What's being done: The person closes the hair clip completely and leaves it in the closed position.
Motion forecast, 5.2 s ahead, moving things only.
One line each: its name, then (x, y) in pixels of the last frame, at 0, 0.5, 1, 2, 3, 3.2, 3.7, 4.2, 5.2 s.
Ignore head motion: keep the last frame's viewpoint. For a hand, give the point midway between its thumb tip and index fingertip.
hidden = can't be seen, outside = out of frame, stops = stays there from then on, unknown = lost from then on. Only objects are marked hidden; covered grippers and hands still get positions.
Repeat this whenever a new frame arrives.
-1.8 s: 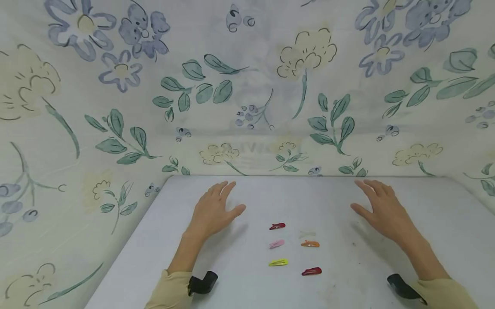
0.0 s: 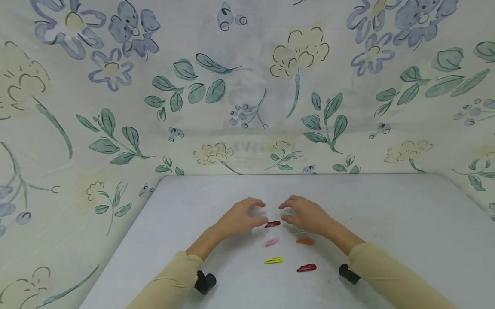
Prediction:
dark red snap hair clip: (272, 224) (272, 224) (274, 226) (273, 224) (276, 211) (277, 207) (280, 199) (281, 195) (285, 193)
left hand: (254, 211) (256, 218) (257, 223) (256, 223) (259, 209) (260, 204) (264, 199) (265, 195) (266, 194)
right hand: (268, 214) (264, 220) (264, 225) (265, 224) (268, 213) (269, 209) (275, 201) (275, 194) (277, 192)

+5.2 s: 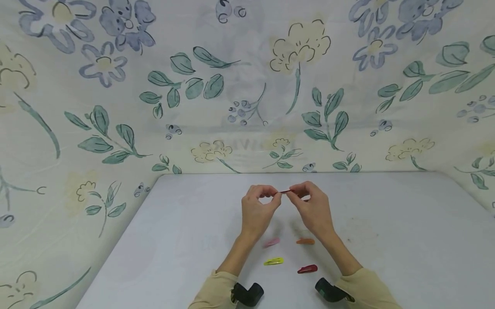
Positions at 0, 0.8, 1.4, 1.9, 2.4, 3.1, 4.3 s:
dark red snap hair clip: (285, 191) (286, 189) (284, 191) (284, 192) (281, 192) (275, 184) (270, 204)
left hand: (266, 193) (266, 193) (266, 193) (267, 193) (265, 190) (260, 187) (254, 204)
right hand: (277, 191) (277, 191) (276, 192) (276, 192) (273, 193) (269, 185) (263, 205)

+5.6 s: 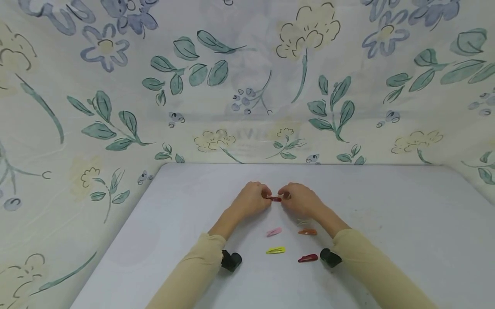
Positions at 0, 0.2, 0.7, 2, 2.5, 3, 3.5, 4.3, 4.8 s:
white snap hair clip: (304, 222) (304, 222) (304, 222) (304, 222) (304, 222) (304, 223) (304, 221) (303, 214) (298, 204)
left hand: (257, 198) (257, 196) (266, 193) (288, 216) (287, 221) (286, 224) (285, 220) (286, 213) (281, 203)
right hand: (268, 198) (270, 197) (280, 194) (297, 215) (296, 220) (296, 223) (296, 222) (294, 217) (289, 206)

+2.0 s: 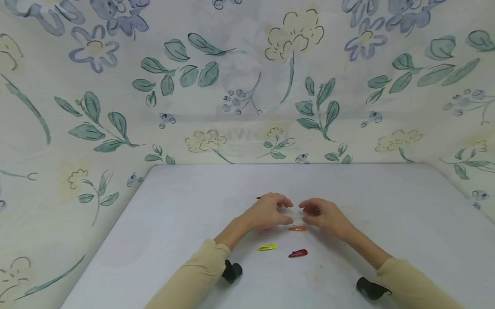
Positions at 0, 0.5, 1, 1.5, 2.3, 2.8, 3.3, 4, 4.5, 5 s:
white snap hair clip: (295, 219) (295, 219) (295, 219) (294, 217) (293, 211) (289, 201) (284, 196) (280, 193) (281, 190) (281, 187)
left hand: (279, 213) (278, 217) (277, 220) (276, 216) (277, 209) (272, 200) (268, 198) (267, 192) (265, 189) (266, 184)
right hand: (288, 211) (286, 216) (287, 219) (287, 218) (285, 213) (279, 203) (274, 197) (272, 193) (273, 189) (273, 186)

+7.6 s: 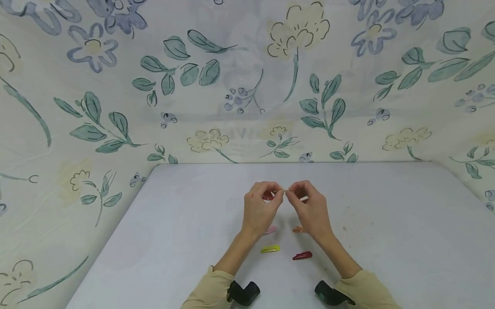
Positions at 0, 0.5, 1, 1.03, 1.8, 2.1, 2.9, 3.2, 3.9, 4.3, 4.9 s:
white snap hair clip: (285, 191) (283, 190) (283, 190) (283, 190) (282, 190) (281, 190) (291, 185) (293, 190) (294, 197) stops
right hand: (276, 191) (275, 190) (274, 190) (274, 190) (273, 192) (273, 191) (284, 187) (286, 191) (287, 196) stops

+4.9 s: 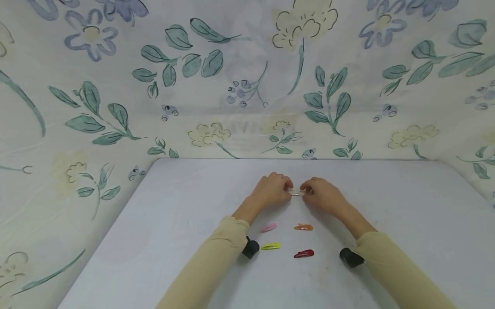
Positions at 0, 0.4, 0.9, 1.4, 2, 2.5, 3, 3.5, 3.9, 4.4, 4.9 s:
pink snap hair clip: (268, 227) (268, 227) (268, 227) (268, 227) (268, 227) (271, 227) (270, 223) (271, 221) (273, 216) (276, 206) (280, 200)
left hand: (277, 191) (277, 188) (263, 193) (255, 207) (253, 226) (251, 225) (250, 222) (252, 219) (254, 215) (257, 205) (263, 196)
right hand: (290, 193) (289, 190) (283, 193) (273, 206) (263, 220) (263, 224) (263, 224) (263, 221) (264, 216) (266, 207) (269, 199)

